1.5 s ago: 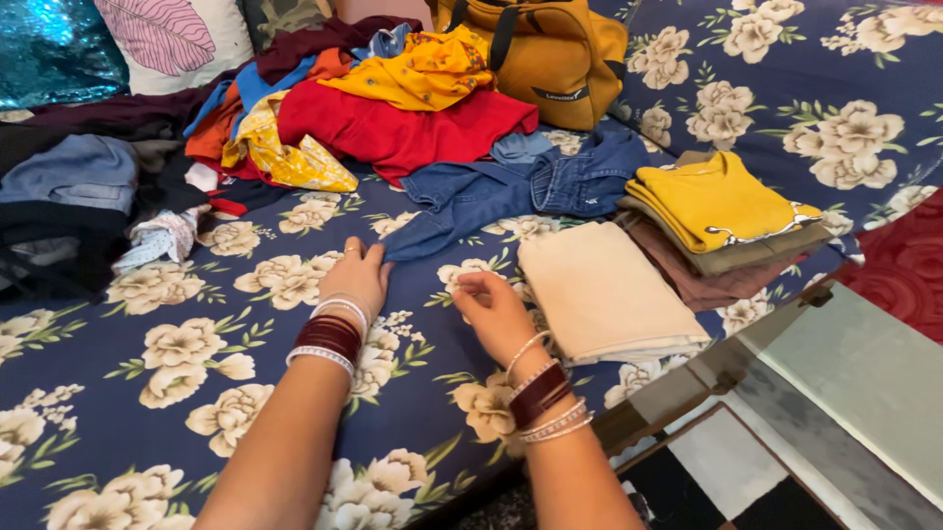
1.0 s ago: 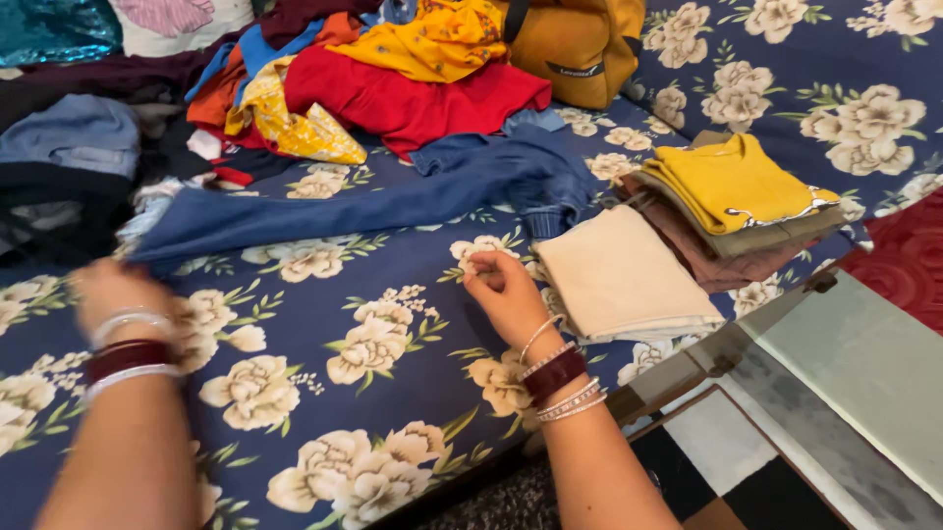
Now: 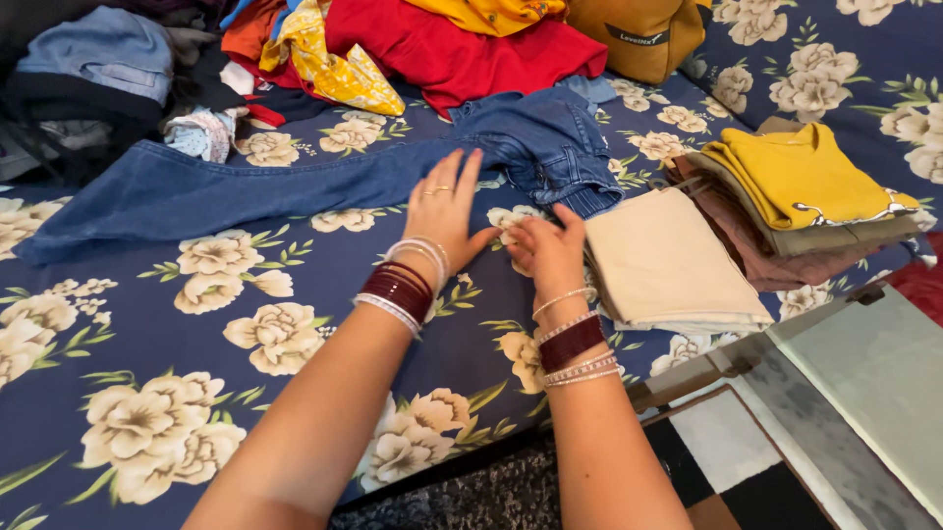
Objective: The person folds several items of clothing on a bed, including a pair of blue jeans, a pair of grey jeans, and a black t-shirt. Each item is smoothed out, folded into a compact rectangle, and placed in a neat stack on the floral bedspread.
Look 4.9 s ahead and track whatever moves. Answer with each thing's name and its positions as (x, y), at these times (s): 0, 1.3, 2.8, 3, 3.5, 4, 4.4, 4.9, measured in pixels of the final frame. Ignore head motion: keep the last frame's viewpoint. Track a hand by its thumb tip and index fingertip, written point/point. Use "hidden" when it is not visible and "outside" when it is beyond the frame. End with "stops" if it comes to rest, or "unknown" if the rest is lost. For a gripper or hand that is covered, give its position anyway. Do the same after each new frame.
blue jeans: (386, 174) (403, 178) (265, 266) (228, 307) (218, 366) (249, 369) (266, 362) (183, 323)
left hand: (493, 233)/(472, 152) (416, 198)/(402, 172) (73, 319)/(17, 297) outside outside outside (66, 342)/(8, 361) outside
right hand: (530, 222)/(555, 208) (436, 268)/(420, 269) (552, 198)/(570, 177) (551, 207)/(555, 192) (638, 242)/(666, 205) (645, 230)/(659, 242) (630, 243)/(642, 204) (606, 222)/(587, 205)

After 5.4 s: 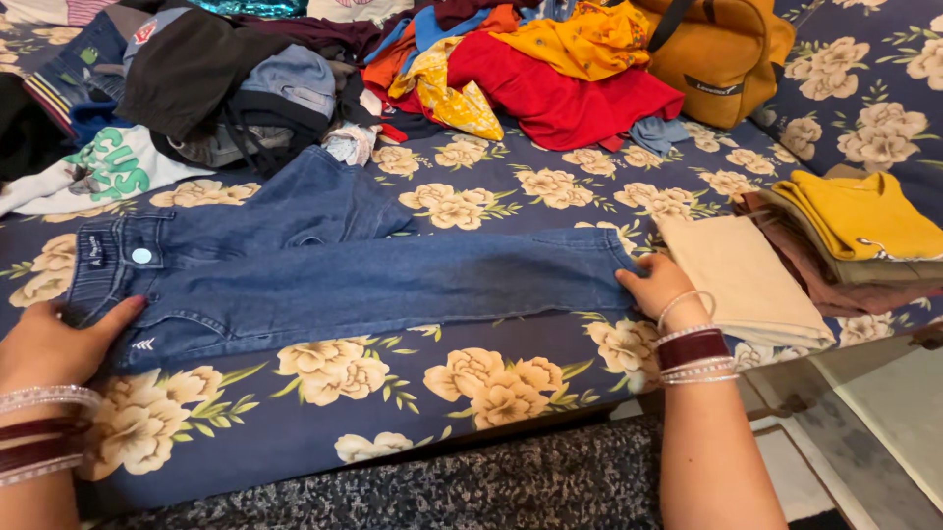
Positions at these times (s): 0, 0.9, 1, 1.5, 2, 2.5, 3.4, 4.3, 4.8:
blue jeans: (346, 277) (345, 322) (344, 322) (351, 312) (335, 312) (348, 319) (366, 301) (401, 314) (386, 290)
left hand: (134, 306)/(48, 315) (252, 308)/(239, 261) (275, 308)/(250, 264) (283, 315)/(253, 270) (186, 222)/(175, 219) (210, 231)/(166, 236) (176, 224)/(131, 251) (196, 269)/(181, 283) (170, 280)/(149, 253)
right hand: (617, 273)/(642, 262) (585, 255)/(580, 245) (588, 248)/(582, 235) (600, 249)/(592, 238) (423, 220)/(423, 206) (341, 199)/(371, 191) (570, 150)/(587, 158) (555, 216)/(551, 199) (608, 148)/(610, 140)

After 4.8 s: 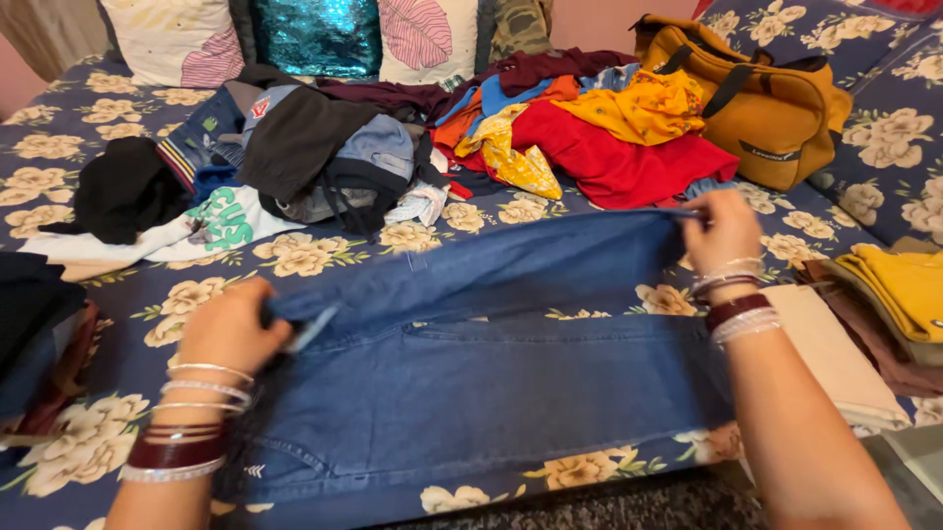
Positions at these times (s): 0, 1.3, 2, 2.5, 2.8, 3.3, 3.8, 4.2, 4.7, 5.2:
blue jeans: (471, 346) (461, 400) (452, 408) (440, 395) (434, 392) (434, 392) (435, 394) (442, 390) (462, 381) (444, 393)
left hand: (284, 326)/(268, 301) (192, 469)/(243, 393) (349, 375)/(329, 341) (380, 385)/(340, 347) (409, 306)/(408, 299) (424, 318)/(412, 318) (418, 333)/(405, 309) (407, 338)/(372, 299) (375, 349)/(331, 313) (374, 397)/(320, 358)
right hand: (689, 218)/(692, 211) (746, 411)/(737, 405) (537, 381)/(533, 355) (450, 403)/(453, 354) (450, 398)/(451, 351) (448, 398)/(451, 353) (452, 413)/(442, 365) (471, 502)/(439, 467) (409, 444)/(384, 405) (434, 448)/(431, 396)

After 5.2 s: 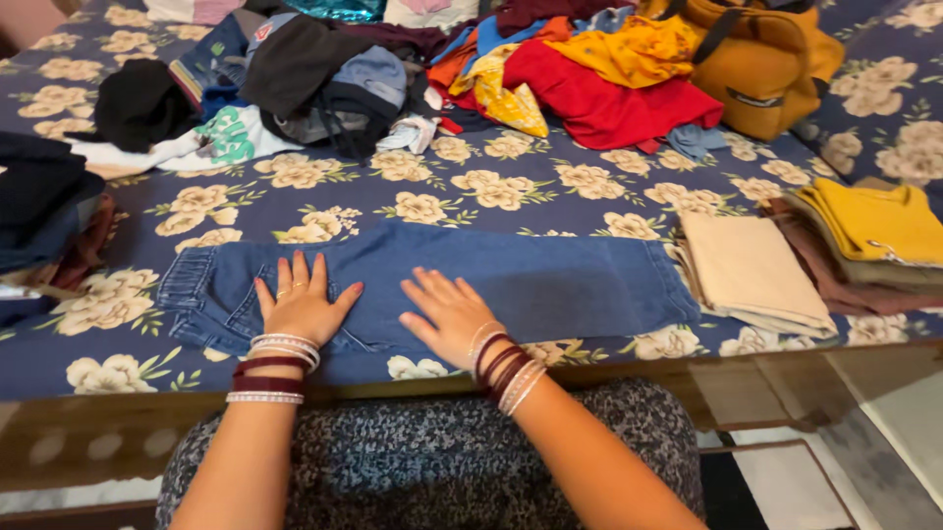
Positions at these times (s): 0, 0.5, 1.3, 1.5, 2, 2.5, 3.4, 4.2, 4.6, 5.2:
blue jeans: (420, 283) (438, 289) (430, 289) (394, 297) (347, 278) (345, 286) (503, 289) (520, 290) (523, 288) (509, 290)
left hand: (361, 288)/(315, 255) (370, 289)/(324, 253) (392, 255)/(357, 230) (329, 214)/(373, 219) (274, 261)/(279, 238) (254, 279)/(224, 232) (419, 296)/(421, 242) (381, 273)/(395, 254) (389, 270)/(402, 255) (418, 257)/(390, 232)
right hand: (406, 319)/(407, 281) (636, 279)/(647, 254) (603, 205)/(599, 209) (454, 192)/(460, 189) (438, 258)/(442, 235) (441, 266)/(450, 252) (556, 284)/(579, 247) (424, 313)/(421, 282) (416, 350)/(411, 299) (543, 284)/(557, 258)

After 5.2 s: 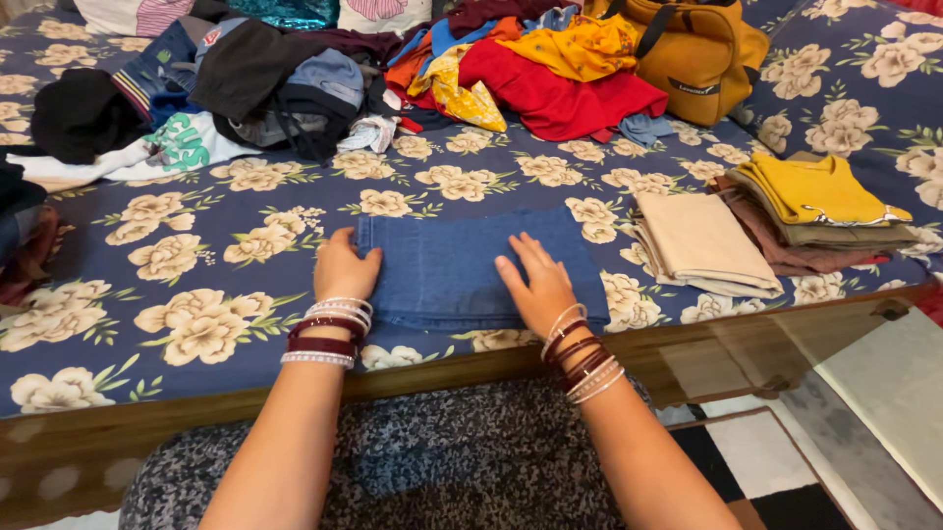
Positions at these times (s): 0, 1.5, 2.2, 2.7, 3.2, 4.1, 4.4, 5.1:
blue jeans: (469, 271) (411, 244) (411, 250) (413, 259) (427, 267) (411, 277) stops
left hand: (377, 246)/(347, 224) (464, 289)/(457, 262) (392, 361)/(396, 353) (379, 233)/(360, 211) (429, 211)/(396, 190) (400, 247)/(379, 217) (402, 254)/(373, 221) (404, 253)/(374, 222)
right hand: (500, 261)/(513, 237) (377, 220)/(405, 186) (349, 281)/(348, 247) (362, 357)/(339, 334) (474, 208)/(464, 188) (407, 275)/(421, 226) (428, 318)/(445, 263) (703, 273)/(697, 273)

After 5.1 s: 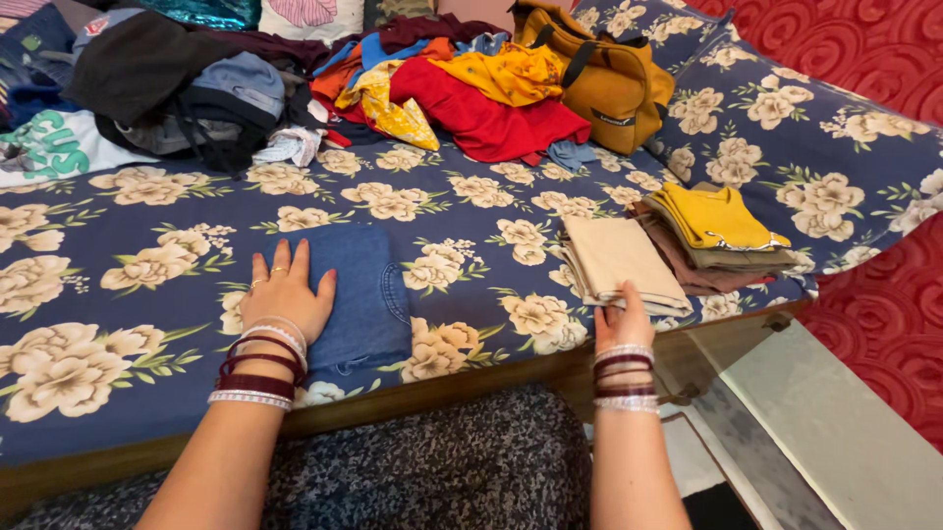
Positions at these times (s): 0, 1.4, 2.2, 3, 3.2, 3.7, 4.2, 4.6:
blue jeans: (342, 297) hidden (332, 363) (312, 365) (297, 354) (141, 208) (3, 244) outside
folded cream garment: (622, 262) (314, 286) (326, 282) (327, 288) (329, 276) (84, 120) outside outside
left hand: (334, 273)/(301, 239) (245, 263)/(276, 249) (274, 274)/(267, 301) (279, 266)/(305, 273) (275, 257)/(296, 259) (14, 123)/(40, 131) outside (207, 199)/(181, 188)
right hand: (630, 288)/(625, 287) (281, 334)/(286, 317) (279, 378)/(270, 295) (414, 288)/(421, 263) (409, 281)/(417, 251) (395, 264)/(409, 233) (369, 247)/(390, 212) (357, 231)/(380, 196)

